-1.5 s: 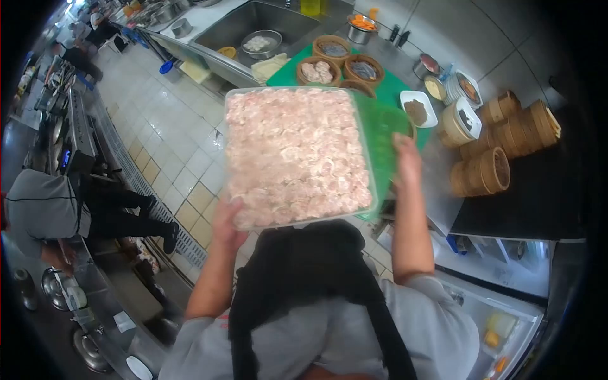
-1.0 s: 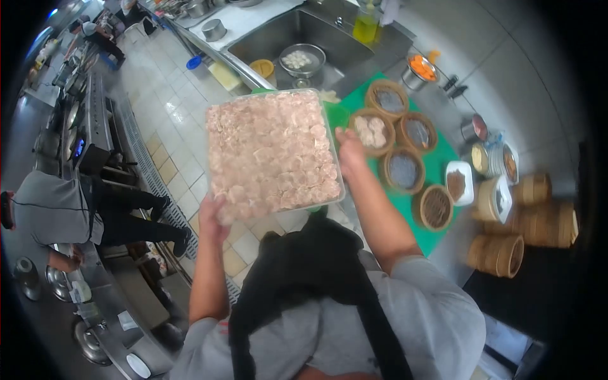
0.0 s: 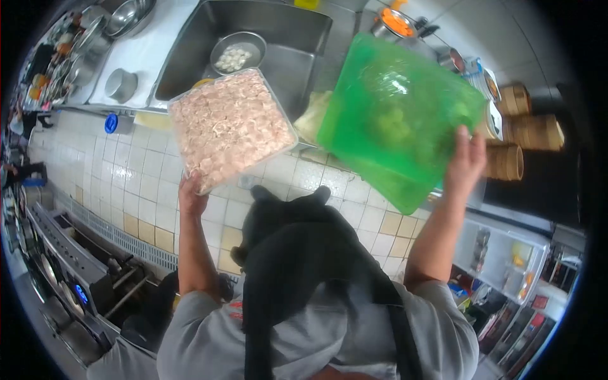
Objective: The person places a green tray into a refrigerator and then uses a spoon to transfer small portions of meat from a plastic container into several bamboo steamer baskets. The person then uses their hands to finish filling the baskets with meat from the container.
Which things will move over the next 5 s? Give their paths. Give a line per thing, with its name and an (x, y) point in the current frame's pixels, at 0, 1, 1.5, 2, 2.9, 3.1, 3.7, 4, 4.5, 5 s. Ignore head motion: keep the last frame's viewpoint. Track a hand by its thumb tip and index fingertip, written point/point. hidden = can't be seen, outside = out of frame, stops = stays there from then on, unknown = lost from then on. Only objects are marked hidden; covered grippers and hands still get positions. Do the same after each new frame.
clear plastic container of meat: (231, 128) (272, 124) (271, 123) (271, 123) (271, 123) (271, 123) (271, 123) (271, 123) (271, 123) (267, 117)
translucent green tray: (399, 112) (439, 239) (453, 283) (489, 283) (511, 210) (516, 194) hidden hidden hidden hidden
left hand: (196, 172)/(202, 160) (196, 128)/(218, 135) (197, 177)/(218, 167) (327, 194)/(313, 194) (378, 240)/(369, 238) (372, 273)/(369, 263) (317, 282)/(309, 276) (282, 260)/(272, 250) (212, 181)/(208, 173) (211, 115)/(209, 113)
right hand: (463, 128)/(463, 122) (473, 277)/(473, 271) (464, 319)/(464, 315) (480, 306)/(481, 305) (513, 225)/(512, 222) (511, 203)/(506, 200) (427, 235)/(423, 235) (407, 229)/(403, 220) (335, 192)/(326, 182) (250, 146)/(244, 134)

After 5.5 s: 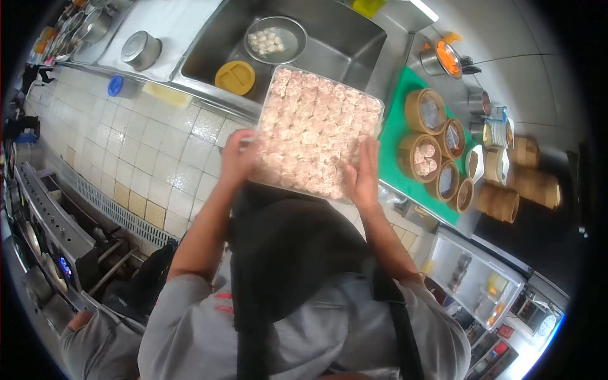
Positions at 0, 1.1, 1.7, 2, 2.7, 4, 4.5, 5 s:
left hand: (257, 138)/(255, 134) (262, 108)/(260, 106) (268, 102)/(261, 98) (267, 87)/(266, 83) (265, 93)/(268, 81) (253, 128)/(255, 130) (252, 125)/(254, 126) (253, 123)/(256, 123)
right hand: (346, 164)/(364, 141) (273, 93)/(272, 80) (295, 73)/(296, 69) (294, 75)/(292, 73) (275, 96)/(268, 86) (263, 126)/(262, 116) (266, 126)/(259, 118) (269, 124)/(260, 119)

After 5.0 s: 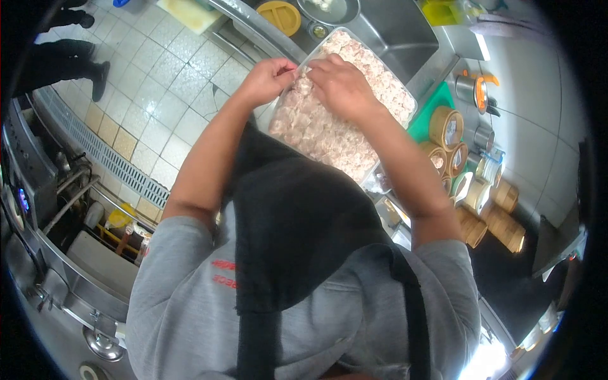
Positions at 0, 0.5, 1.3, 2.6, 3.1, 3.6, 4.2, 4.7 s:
left hand: (298, 75)/(298, 75) (298, 73)/(299, 73) (298, 73)/(300, 74) (289, 86)/(289, 85) stops

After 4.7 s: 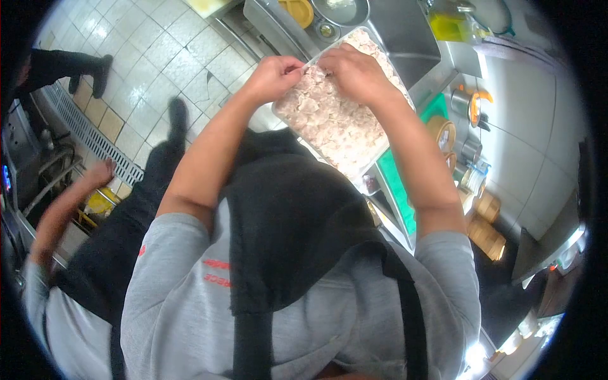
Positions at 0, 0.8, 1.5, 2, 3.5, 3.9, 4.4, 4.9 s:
right hand: (340, 74)/(327, 66) (327, 73)/(315, 64) (334, 84)/(318, 74) (330, 87)/(312, 72) (323, 80)/(313, 69) (325, 77)/(314, 68) (324, 79)/(314, 68) (321, 75)/(319, 64)

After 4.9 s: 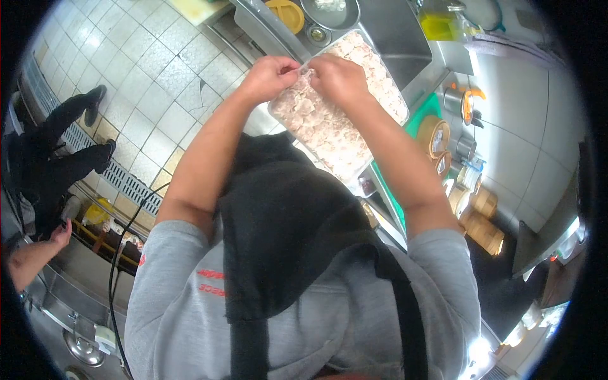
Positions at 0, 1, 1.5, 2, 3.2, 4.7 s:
right hand: (316, 77)/(313, 66) (326, 77)/(331, 67) (315, 79)/(319, 68) (319, 78)/(318, 69) (324, 71)/(320, 58) (371, 167)/(353, 157)

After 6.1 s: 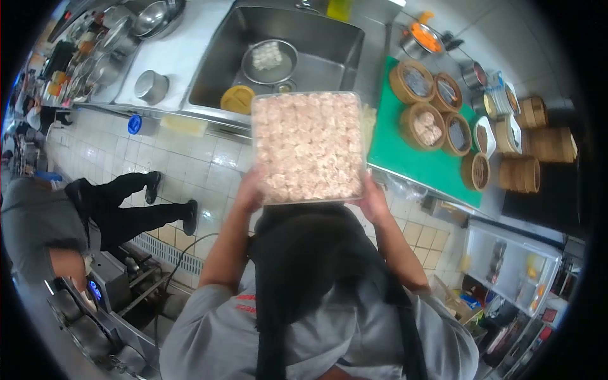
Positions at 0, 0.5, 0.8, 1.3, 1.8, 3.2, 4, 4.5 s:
clear plastic container of meat: (308, 146) (271, 135) (228, 94) (197, 102) (219, 107) (164, 97) (172, 101) (173, 104)
metal spoon: hidden hidden hidden hidden hidden (168, 84) (156, 108) (157, 111)
left hand: (262, 168)/(269, 162) (226, 162)/(234, 157) (186, 125)/(193, 124) (149, 120)/(158, 124) (105, 85)/(107, 88) (143, 130)/(145, 127) (150, 129)/(155, 128) (150, 129)/(155, 129)
right hand: (369, 173)/(357, 173) (337, 154)/(329, 153) (287, 97)/(282, 103) (249, 102)/(255, 116) (239, 101)/(249, 109) (170, 89)/(173, 90) (160, 109)/(162, 107) (160, 108)/(163, 108)

